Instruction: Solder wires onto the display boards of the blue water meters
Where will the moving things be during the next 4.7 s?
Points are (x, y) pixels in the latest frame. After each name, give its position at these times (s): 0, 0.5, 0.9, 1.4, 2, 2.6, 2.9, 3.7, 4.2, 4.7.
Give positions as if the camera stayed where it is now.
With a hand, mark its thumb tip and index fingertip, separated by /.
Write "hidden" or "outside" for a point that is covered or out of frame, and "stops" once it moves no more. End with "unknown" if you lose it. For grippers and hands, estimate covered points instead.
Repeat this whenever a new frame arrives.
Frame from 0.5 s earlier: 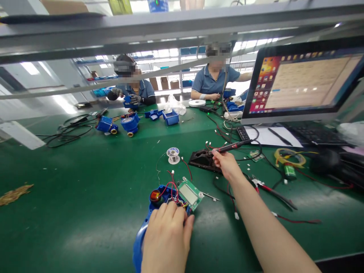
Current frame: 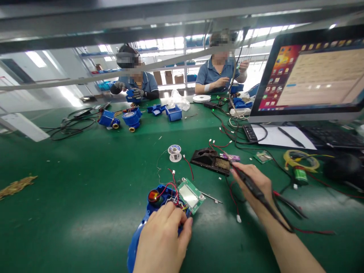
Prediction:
black soldering iron: (249, 183) (275, 195) (257, 231) (245, 221) (241, 219) (244, 220) (246, 224) (244, 228) (255, 223) (303, 192)
left hand: (185, 218)/(184, 228) (186, 219)/(184, 229) (186, 221)/(186, 228) (187, 219)/(186, 230) (187, 219)/(187, 230) (185, 220)/(185, 231) (185, 223)/(184, 233) (185, 225)/(185, 235) (184, 233)/(182, 244) unknown
right hand: (235, 172)/(234, 166) (263, 187)/(263, 192) (271, 228)/(267, 230) (251, 215)/(248, 218) (248, 214)/(245, 217) (253, 215)/(249, 217) (255, 220)/(251, 222) (247, 222)/(244, 223) (267, 223)/(263, 222) (318, 195)/(319, 197)

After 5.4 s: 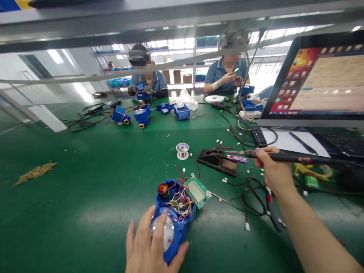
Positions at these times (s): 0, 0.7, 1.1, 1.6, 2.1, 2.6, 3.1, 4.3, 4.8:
blue water meter: (172, 218) (166, 224) (163, 213) stops
black soldering iron: (279, 157) (241, 153) stops
red-handled wire cutters: (271, 202) (271, 202) (271, 202) (288, 200) (265, 222) (223, 263) (241, 252) (222, 254) (220, 253)
red and black lead wire: (183, 181) hidden hidden (191, 160) (186, 202) (200, 227) (203, 230) (197, 230) (197, 228)
left hand: (175, 233)/(167, 217) (183, 194)/(186, 178) (201, 184)/(185, 192) (201, 157)/(195, 163) (183, 203)/(191, 204) (200, 232)/(204, 235) (204, 233)/(204, 238) (199, 227)/(202, 237) (198, 227)/(199, 240)
right hand: (256, 148)/(257, 153) (218, 165)/(214, 161) (280, 198)/(283, 188) (284, 210)/(292, 193) unknown

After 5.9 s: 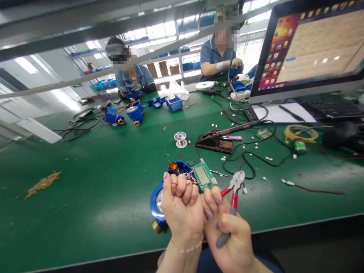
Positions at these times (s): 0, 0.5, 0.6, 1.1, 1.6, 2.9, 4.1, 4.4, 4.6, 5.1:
red-handled wire cutters: (231, 199) (213, 210) (214, 210) (212, 211) (211, 210) (211, 210) (240, 200) (231, 213) (225, 209) (219, 209)
red and black lead wire: (181, 184) (186, 185) (187, 185) (186, 185) (185, 186) (185, 185) (184, 185) (193, 184) (196, 185) (200, 189)
left hand: (168, 174)/(175, 196) (172, 174)/(181, 197) (175, 173)/(184, 197) (176, 174)/(183, 197) (176, 173)/(181, 196) (176, 173)/(182, 195) (176, 174)/(181, 196) (194, 181)/(196, 204) (198, 182)/(203, 202) (202, 188)/(210, 209)
right hand: (219, 234)/(220, 214) (220, 242)/(202, 220) (220, 240)/(204, 222) (220, 238)/(206, 223) (217, 236)/(205, 226) (216, 235)/(205, 226) (230, 222)/(224, 212) (229, 242)/(212, 220) (230, 220)/(213, 223) (232, 235)/(207, 211)

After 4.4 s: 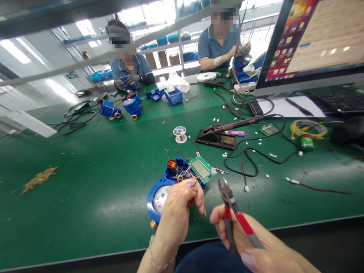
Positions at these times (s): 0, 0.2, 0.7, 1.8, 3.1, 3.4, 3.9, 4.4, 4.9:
red-handled wire cutters: (234, 215) (228, 212) (221, 211) (219, 211) (221, 199) (209, 204) (207, 211) (205, 210) (225, 199)
red and black lead wire: (193, 184) (196, 184) (200, 188) (202, 185) (174, 181) (173, 179) (184, 178) (183, 177) (172, 179)
left hand: (194, 181)/(196, 205) (198, 181)/(204, 203) (203, 188)/(211, 210) (205, 184)/(205, 217) (158, 175)/(171, 197) (158, 175)/(173, 194) (172, 170)/(184, 194) (171, 170)/(182, 194) (155, 173)/(169, 193)
right hand: (232, 248)/(213, 220) (235, 226)/(214, 225) (236, 240)/(207, 212) (223, 243)/(216, 225) (208, 225)/(217, 213) (214, 236)/(203, 214) (215, 239)/(204, 224) (210, 233)/(206, 225) (210, 217)/(218, 211)

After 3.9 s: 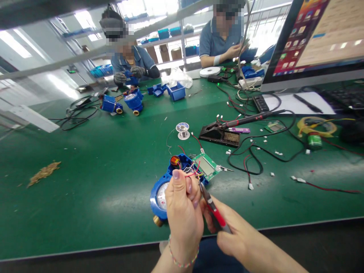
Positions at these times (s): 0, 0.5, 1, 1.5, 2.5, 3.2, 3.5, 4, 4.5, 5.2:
black soldering iron: (241, 121) (241, 121) (241, 121) (241, 121) (241, 121) (241, 121) (241, 121) (241, 121) (260, 117) (267, 133)
red-handled wire cutters: (213, 209) (212, 208) (235, 197) (238, 205) (219, 206) (231, 193) (254, 172) (261, 178) stops
red and black lead wire: (189, 175) (188, 174) (176, 176) (181, 175) (188, 170) (185, 170) (181, 178) (155, 187) (144, 197) (143, 173)
left hand: (177, 167)/(189, 191) (176, 167)/(187, 191) (159, 169)/(174, 190) (170, 167)/(183, 189) (181, 163)/(191, 188) (178, 163)/(188, 187) (171, 171)/(184, 182) (151, 193)/(150, 187) (147, 201)/(136, 197) (146, 170)/(142, 172)
right hand: (221, 237)/(209, 221) (215, 231)/(211, 223) (216, 216)/(224, 209) (236, 228)/(221, 207) (232, 237)/(213, 224) (231, 206)/(219, 187) (257, 180)/(257, 165) (246, 153)/(245, 146) (244, 115)/(242, 118) (252, 128)/(249, 130)

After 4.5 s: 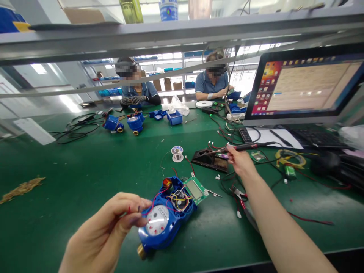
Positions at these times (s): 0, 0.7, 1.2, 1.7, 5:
black soldering iron: (242, 147) (250, 161) (254, 166) hidden hidden
red and black lead wire: (139, 212) (139, 191) (151, 191) (182, 197) (187, 203)
left hand: (141, 215)/(133, 211) (143, 188)/(138, 190) (163, 191)/(158, 192) (183, 197)/(185, 198) (187, 208)/(191, 212)
right hand: (230, 144)/(228, 146) (238, 156)/(235, 157) (240, 159)/(238, 159) unknown

